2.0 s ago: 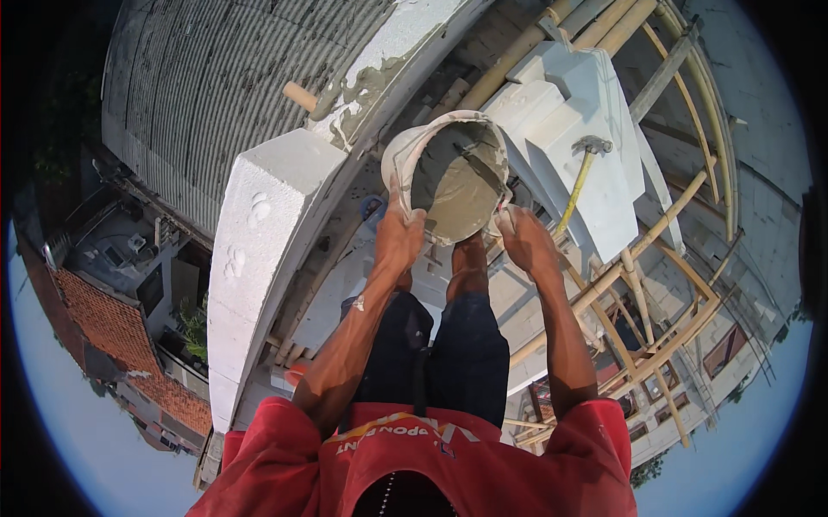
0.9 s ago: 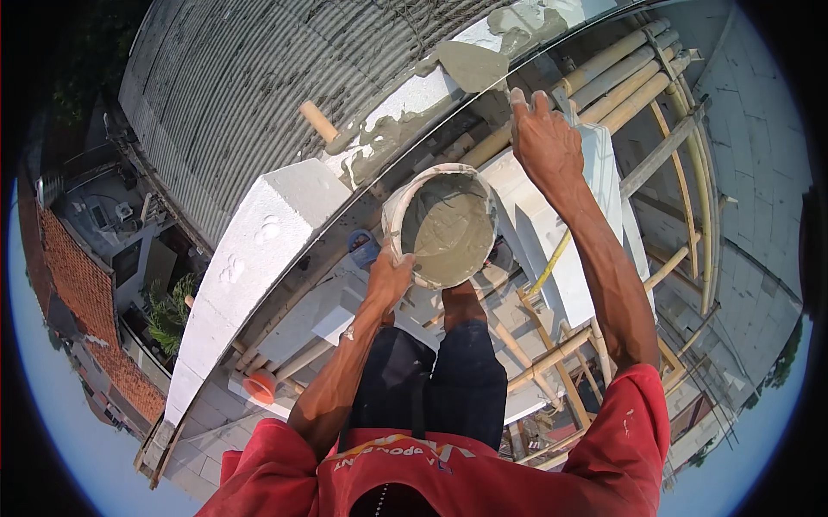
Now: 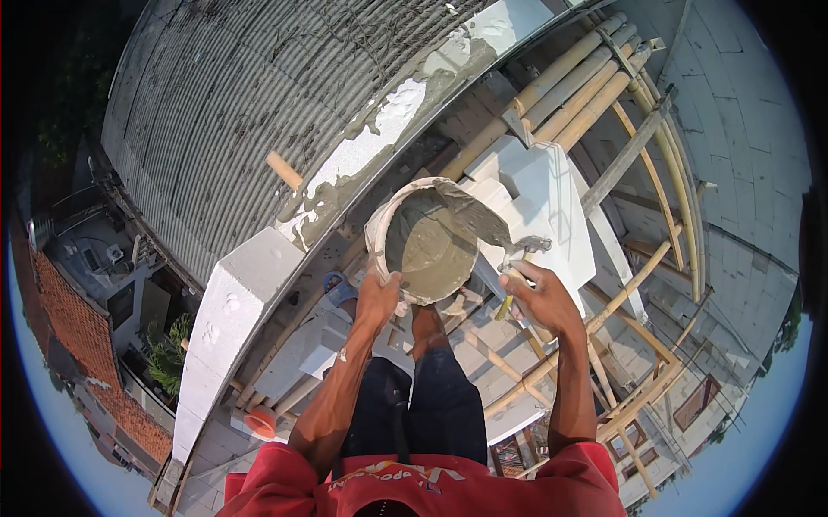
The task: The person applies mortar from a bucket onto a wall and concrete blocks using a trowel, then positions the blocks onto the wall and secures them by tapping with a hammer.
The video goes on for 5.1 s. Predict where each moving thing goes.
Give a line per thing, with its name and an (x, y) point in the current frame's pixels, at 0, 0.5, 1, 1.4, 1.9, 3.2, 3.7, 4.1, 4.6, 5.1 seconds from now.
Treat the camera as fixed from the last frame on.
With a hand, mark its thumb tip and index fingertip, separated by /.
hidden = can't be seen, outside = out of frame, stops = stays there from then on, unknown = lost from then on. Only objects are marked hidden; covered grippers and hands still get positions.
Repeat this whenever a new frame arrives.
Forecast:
mortar bucket: (424, 242) (437, 231) (435, 231) (429, 243) (405, 272) (435, 230) (426, 246) (409, 249) (399, 275) (381, 282)
trowel: (494, 237) (474, 248) (490, 82) (539, 46) (495, 117) (515, 116) (542, 33) (476, 246) (417, 299) (315, 259)
left hand: (398, 275)/(384, 255) (405, 265)/(394, 248) (405, 266)/(399, 255) (396, 281)/(389, 269) (378, 314)/(376, 304) (404, 271)/(399, 257) (398, 286)/(390, 271) (387, 286)/(373, 268) (364, 304)/(355, 276) (346, 318)/(350, 311)
right hand: (501, 272)/(504, 267) (489, 286)/(484, 286) (520, 128)/(523, 102) (528, 84)/(536, 74) (475, 147)/(490, 141) (534, 171)/(533, 156) (549, 70)/(554, 63) (496, 270)/(490, 267) (428, 322)/(431, 331) (334, 316)/(341, 296)

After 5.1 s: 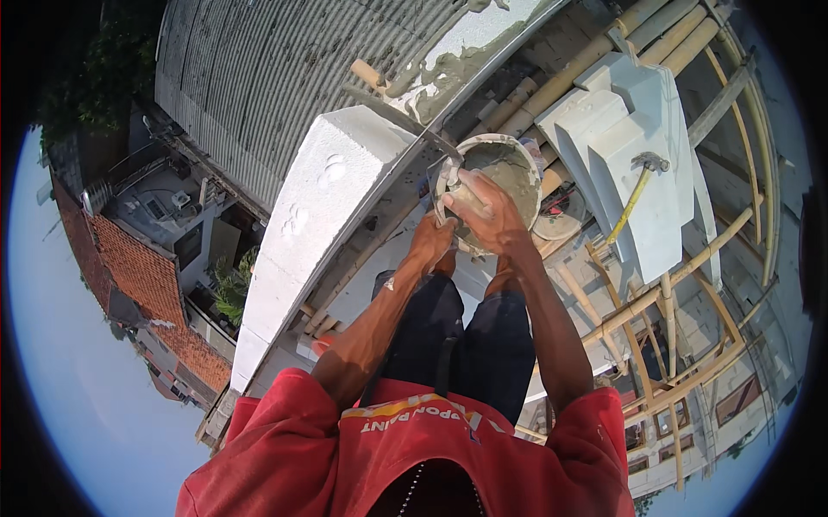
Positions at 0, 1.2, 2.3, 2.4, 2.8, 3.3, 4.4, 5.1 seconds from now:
mortar bucket: (498, 181) (508, 203) (493, 203) (497, 201) (520, 184) (546, 156) (539, 163) (499, 189)
trowel: (433, 140) (514, 220) (505, 239) (519, 234) (520, 220) (622, 60) (553, 188) (497, 173)
left hand: (456, 220)/(459, 213) (469, 230)/(463, 199) (459, 231)/(458, 214) (462, 231)/(458, 210) (480, 212)/(463, 169) (511, 189)/(503, 174) (505, 200)/(481, 164) (469, 214)/(464, 204)
right hand: (456, 205)/(460, 186) (522, 244)/(532, 246) (511, 306)/(521, 288) (530, 285)/(540, 277) (546, 247)/(547, 249) (668, 87)/(657, 79) (586, 208)/(587, 209) (516, 237)/(511, 218)

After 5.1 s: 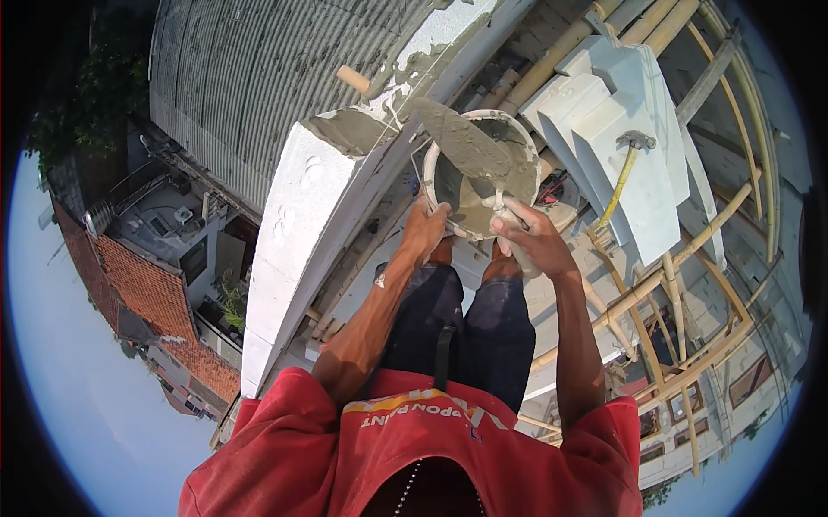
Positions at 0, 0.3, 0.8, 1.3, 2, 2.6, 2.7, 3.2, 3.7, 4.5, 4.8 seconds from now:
mortar bucket: (479, 178) (466, 184) (460, 193) (465, 193) (433, 254) (429, 306) (428, 312) (415, 303) (406, 307) stops
trowel: (484, 165) (423, 185) (488, 212) (392, 304) stops
yellow-handled hammer: (622, 178) (622, 178) (622, 178) (622, 178) (622, 178) (622, 178) (622, 178) (636, 189) (632, 169) (310, 216) (281, 227)
left hand: (451, 206)/(447, 196) (424, 222)/(428, 217) (425, 233)/(426, 226) (441, 233)/(441, 227) (452, 287)/(454, 283) (452, 298)/(457, 285) (448, 300)/(456, 287) (422, 307)/(443, 294) (434, 306)/(437, 306) (393, 325)/(401, 323) (374, 297)/(381, 292)
right hand: (494, 222)/(491, 206) (416, 249)/(421, 222) (488, 246)/(491, 251) (553, 240)/(561, 242) (537, 220)/(551, 209) (540, 202)/(551, 197) (566, 184)/(574, 186) (633, 161)/(647, 165) (628, 185)/(622, 182) (274, 271)/(258, 261) (455, 199)/(463, 176)

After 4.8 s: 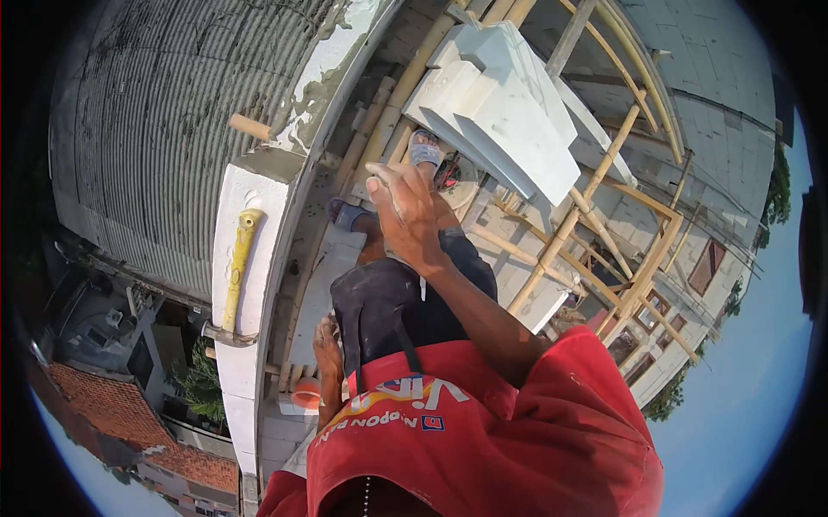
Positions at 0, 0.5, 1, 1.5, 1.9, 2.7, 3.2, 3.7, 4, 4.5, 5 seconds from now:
white concrete block: (520, 140) (520, 140) (502, 131) (500, 132) (522, 120) (523, 124) (531, 137) outside outside outside (344, 27)
left hand: (325, 317)/(330, 312) (466, 95)/(447, 83) (497, 107)/(471, 82) (487, 106)/(463, 78) (492, 83)/(478, 81) (506, 120)/(533, 111) (523, 139)/(554, 112) unknown
right hand: (372, 194)/(374, 174) (568, 208)/(563, 213) (567, 203)/(558, 206) (564, 198)/(555, 205) (539, 182)/(562, 151) (540, 181)/(556, 147) (583, 203)/(586, 151) unknown

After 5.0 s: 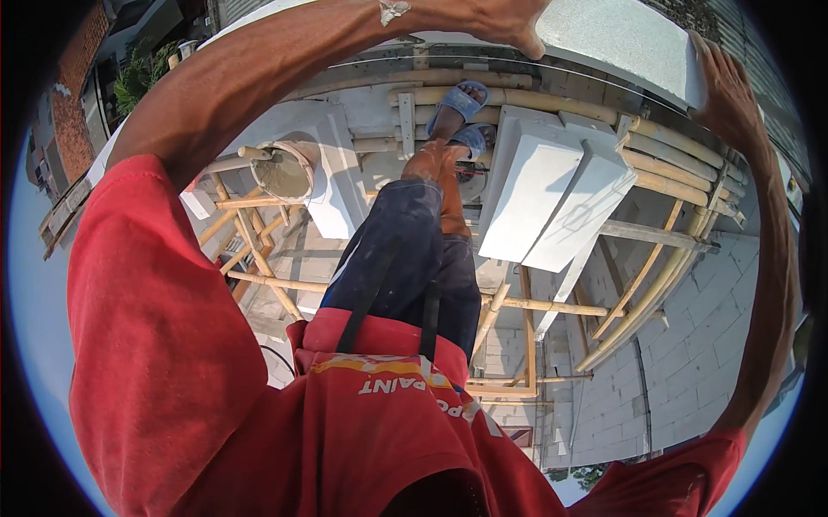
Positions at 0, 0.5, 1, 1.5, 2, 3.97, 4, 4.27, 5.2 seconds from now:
yellow-handled hammer: (262, 28) (262, 28) (262, 28) (237, 49) (203, 74) (625, 152) (621, 144) (624, 129) (740, 219)
white concrete block: (589, 36) (585, 47) (570, 47) (597, 37) (612, 39) (647, 61) (646, 59) (646, 55) (661, 67)
left hand: (553, 71)/(595, 10) (549, 68)/(579, 17) (519, 36)/outside outside outside (646, 51)/outside (644, 49)/outside (642, 49)/outside (630, 60)/(607, 1)
right hand: (707, 106)/(694, 30) (702, 99)/(688, 29) (697, 85)/(693, 27) (286, 75)/(277, 55) (220, 90)/(229, 71) (632, 154)/(624, 141) (631, 146)/(622, 134) (633, 131)/(621, 118) (751, 215)/(742, 222)

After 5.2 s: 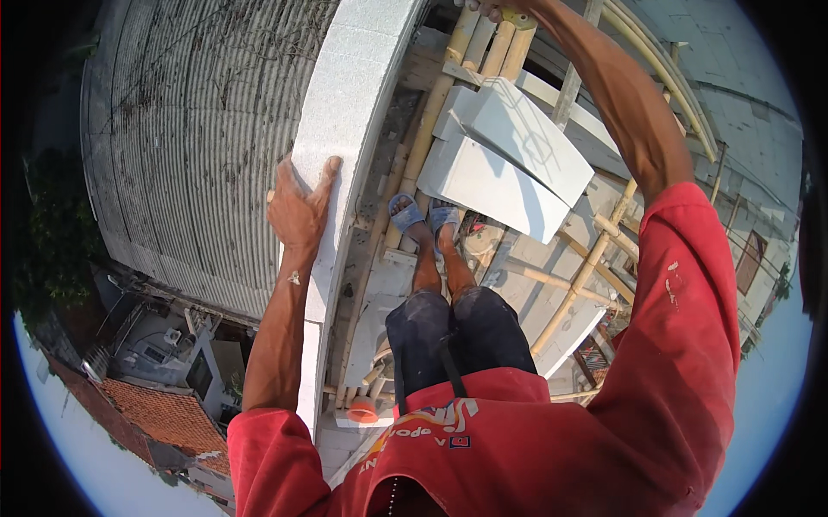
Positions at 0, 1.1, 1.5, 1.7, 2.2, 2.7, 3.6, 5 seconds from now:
yellow-handled hammer: (505, 12) outside (404, 65) (399, 97) (483, 195) (334, 269) (377, 301) (349, 293)
white concrete block: (344, 110) (329, 124) (333, 124) (333, 124) (323, 186) (318, 222) (298, 236) (319, 221)
left hand: (337, 163)/(291, 161) (338, 168)/(293, 165) (341, 166)/(292, 160) (342, 167)/(292, 161) (307, 282)/(281, 258) (292, 287)/(283, 268) (302, 292)/(265, 260) (302, 285)/(277, 245)
right hand: outside (505, 18)/(518, 12) (427, 117)/(445, 110) (433, 133)/(452, 133) (491, 235)/(498, 242) (369, 288)/(389, 278) (367, 298)/(368, 313) (363, 325)/(379, 320)

